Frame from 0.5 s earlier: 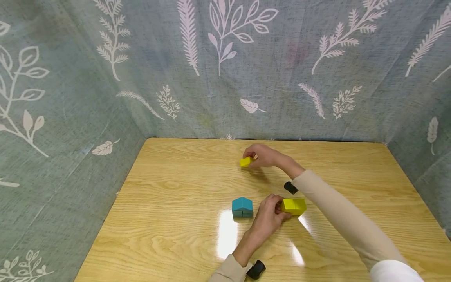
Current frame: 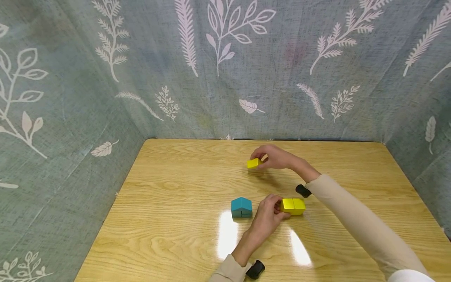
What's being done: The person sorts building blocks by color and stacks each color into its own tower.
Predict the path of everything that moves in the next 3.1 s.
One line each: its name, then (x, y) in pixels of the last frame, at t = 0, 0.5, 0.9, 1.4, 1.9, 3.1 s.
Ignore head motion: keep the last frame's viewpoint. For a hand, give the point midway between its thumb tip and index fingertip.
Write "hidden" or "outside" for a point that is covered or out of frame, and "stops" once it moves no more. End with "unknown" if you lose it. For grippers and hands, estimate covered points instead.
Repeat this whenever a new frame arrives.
yellow block: (253, 164) (262, 168) (271, 169) (283, 176) (290, 188) (291, 203)
right hand: (249, 165) (258, 169) (268, 171) (280, 178) (288, 190) (288, 204)

